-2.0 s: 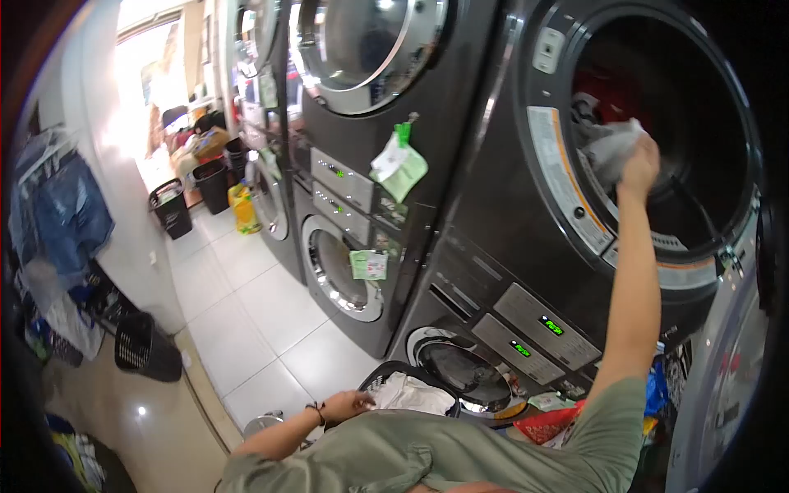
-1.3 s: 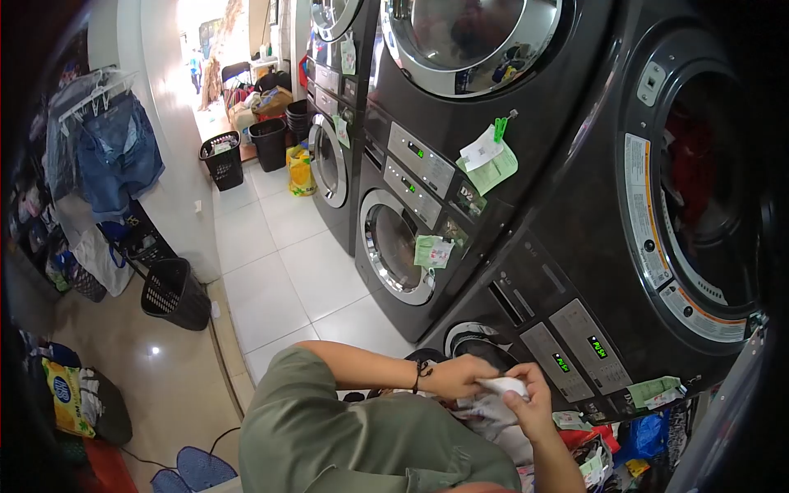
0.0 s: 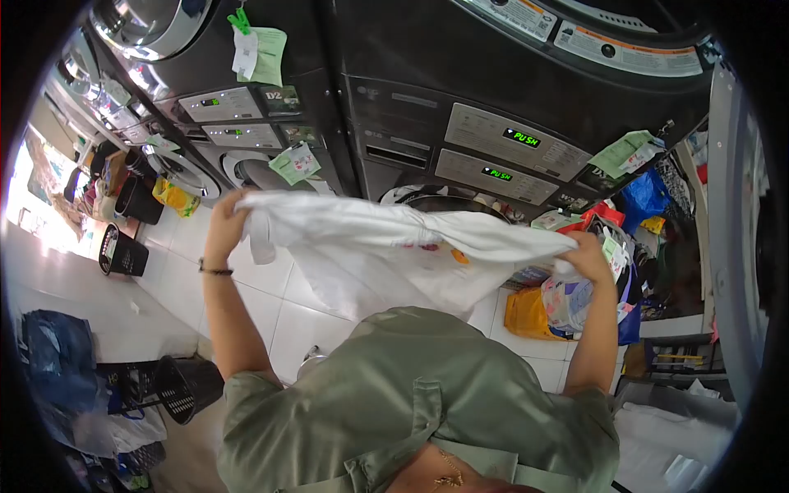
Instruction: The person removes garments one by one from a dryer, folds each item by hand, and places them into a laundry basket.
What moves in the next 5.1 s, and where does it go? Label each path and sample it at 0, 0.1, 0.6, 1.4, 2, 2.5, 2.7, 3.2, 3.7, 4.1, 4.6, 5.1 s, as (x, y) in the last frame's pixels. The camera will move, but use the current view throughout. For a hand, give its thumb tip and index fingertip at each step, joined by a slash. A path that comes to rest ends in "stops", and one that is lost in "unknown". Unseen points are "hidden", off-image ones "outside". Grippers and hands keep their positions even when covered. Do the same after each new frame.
white printed T-shirt: (407, 246) (425, 263) (420, 272) (437, 248) (424, 261) (431, 276) stops
gray shirt with rose print: hidden hidden hidden hidden hidden hidden hidden outside (488, 124) (505, 196) (506, 192) (519, 245)
left hand: (251, 208)/(256, 196) (242, 220)/(254, 205) (323, 239)/(324, 226) (428, 246)/(420, 239) (388, 265)/(392, 248) (379, 302)/(385, 307) (375, 307)/(372, 303) (357, 317)/(358, 314) (459, 217)/(461, 176) (460, 243)/(446, 231) (513, 229)/(508, 203) (376, 237)/(376, 223)
right hand: (561, 259)/(558, 248) (594, 273)/(583, 255) (522, 257)/(519, 246) (452, 254)/(458, 240) (462, 271)/(463, 265) (512, 93)/(515, 88) outside outside (464, 299)/(446, 293) (608, 126)/(597, 110) (565, 136)/(552, 124) (670, 240)/(664, 226)

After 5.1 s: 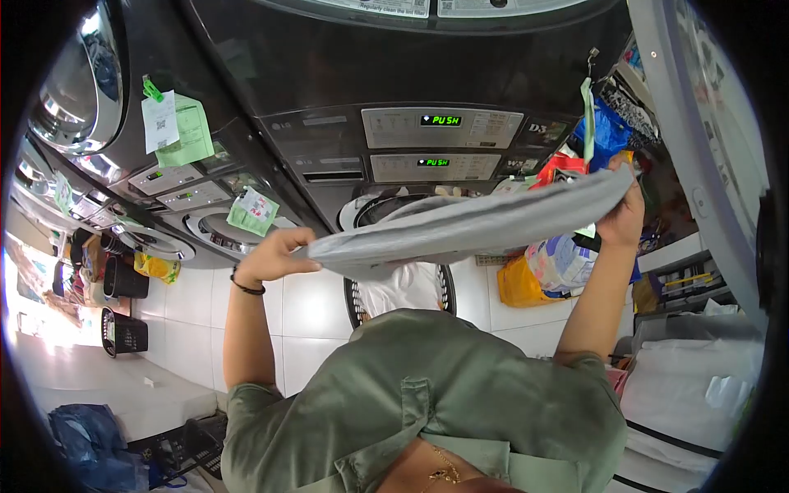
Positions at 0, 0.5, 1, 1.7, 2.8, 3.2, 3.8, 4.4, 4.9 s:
gray shirt with rose print: (469, 228) (409, 276) (403, 267) (336, 284) stops
left hand: (319, 263)/(317, 249) (342, 253)/(350, 254) (344, 287)/(342, 289) (353, 392)/(351, 390) (327, 345)/(329, 345) (316, 286)/(316, 290) (326, 241)/(326, 243) (321, 316)/(321, 315) (323, 392)/(324, 393)
right hand: (626, 175)/(614, 162) (472, 252)/(464, 251) (455, 249)/(452, 247) (454, 335)/(457, 332) outside outside outside outside outside

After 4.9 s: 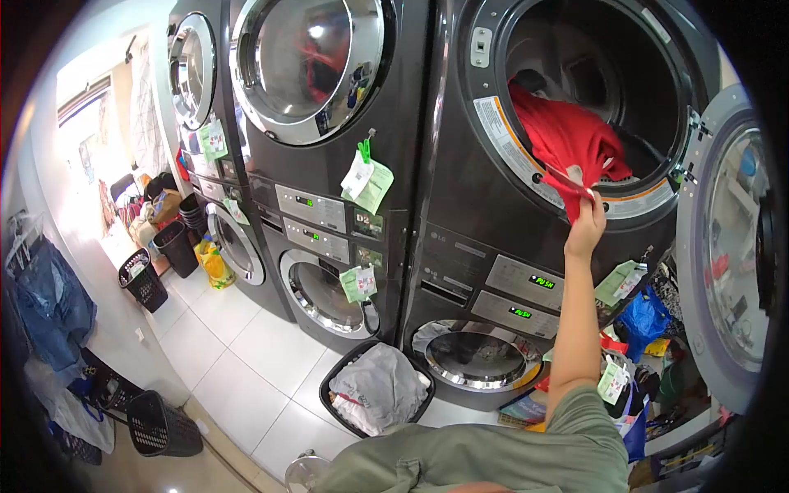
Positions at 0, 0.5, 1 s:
red garment with white trim: (567, 142) (579, 156) (581, 195)
left hand: (321, 458)/(319, 460) (362, 439)/(362, 437) (487, 311)/(493, 292)
right hand: (585, 195)/(579, 187) (579, 209)/(572, 200) (520, 342)/(525, 322)

